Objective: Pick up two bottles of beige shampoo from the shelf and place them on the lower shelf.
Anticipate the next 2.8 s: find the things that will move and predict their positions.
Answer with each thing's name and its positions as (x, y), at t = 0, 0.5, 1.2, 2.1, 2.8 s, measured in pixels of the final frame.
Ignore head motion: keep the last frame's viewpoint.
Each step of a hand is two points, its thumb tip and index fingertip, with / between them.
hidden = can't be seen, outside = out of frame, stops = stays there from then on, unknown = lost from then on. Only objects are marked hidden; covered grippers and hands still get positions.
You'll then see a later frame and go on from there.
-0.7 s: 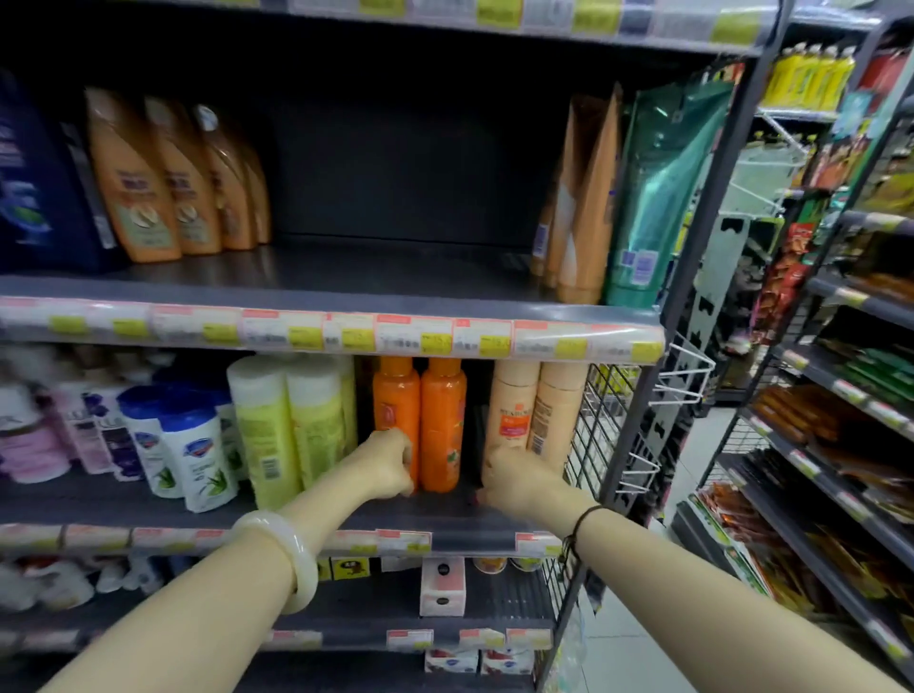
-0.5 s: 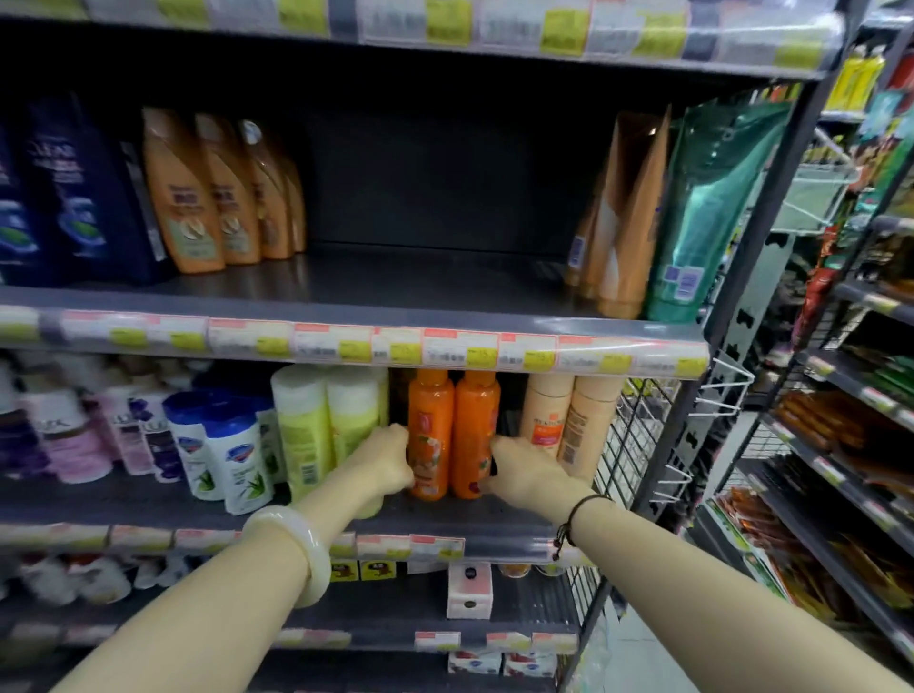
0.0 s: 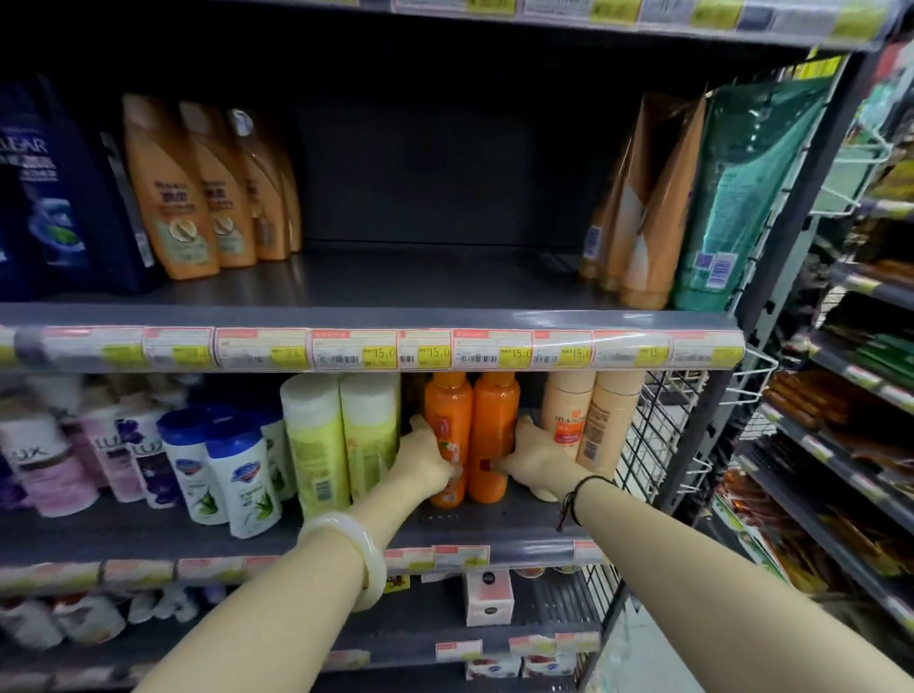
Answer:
yellow-green bottle with white cap: (317, 449) (317, 449) (317, 449) (321, 454) (338, 446)
left hand: (463, 466)/(426, 424) (461, 455)/(437, 420) (435, 510)/(419, 489) (321, 491)/(302, 471) (336, 479)/(329, 440)
right hand: (483, 463)/(516, 423) (489, 458)/(514, 418) (469, 506)/(475, 488) (365, 496)/(399, 472) (376, 484)/(400, 445)

